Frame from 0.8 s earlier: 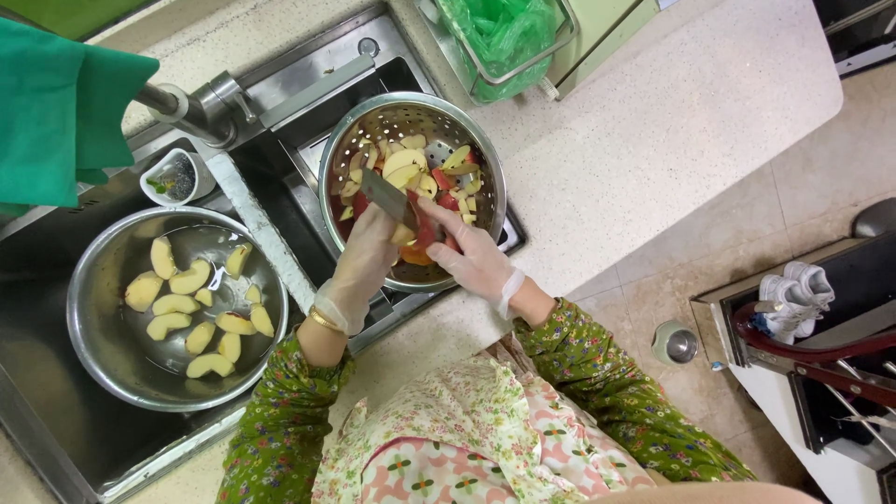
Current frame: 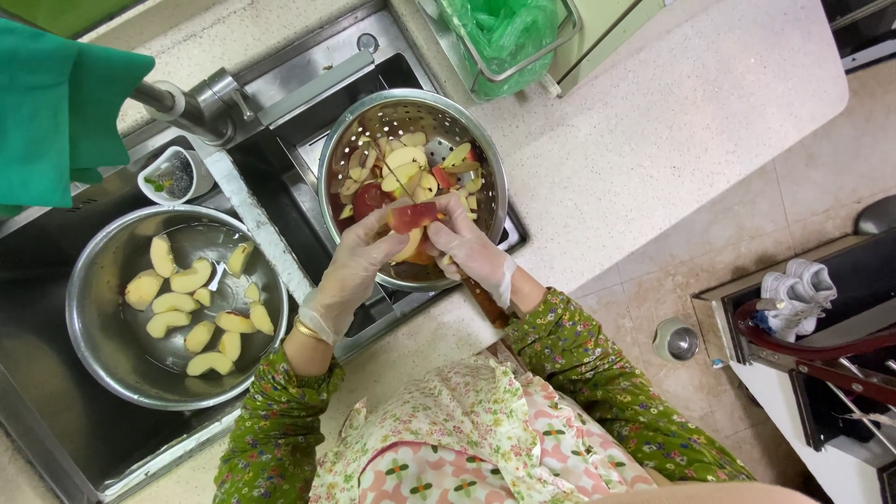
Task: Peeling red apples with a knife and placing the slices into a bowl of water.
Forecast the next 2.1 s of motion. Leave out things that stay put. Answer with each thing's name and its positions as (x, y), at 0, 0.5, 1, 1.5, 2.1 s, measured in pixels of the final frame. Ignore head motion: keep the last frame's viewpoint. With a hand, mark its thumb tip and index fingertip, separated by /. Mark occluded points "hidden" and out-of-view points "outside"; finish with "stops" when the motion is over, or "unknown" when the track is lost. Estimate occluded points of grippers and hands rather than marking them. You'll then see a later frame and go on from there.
wooden-handled knife: (435, 230) (417, 238) (437, 224) (414, 222) (402, 229)
red apple wedge: (413, 218) (391, 220) (411, 222) (398, 216) (388, 221)
left hand: (401, 231)/(407, 201) (383, 213)/(383, 181) (402, 224)/(408, 187) (388, 205)/(380, 174) (355, 196)/(371, 179)
right hand: (431, 222)/(425, 209) (414, 256)/(418, 192) (430, 224)/(423, 191) (415, 233)/(422, 184) (405, 241)/(414, 181)

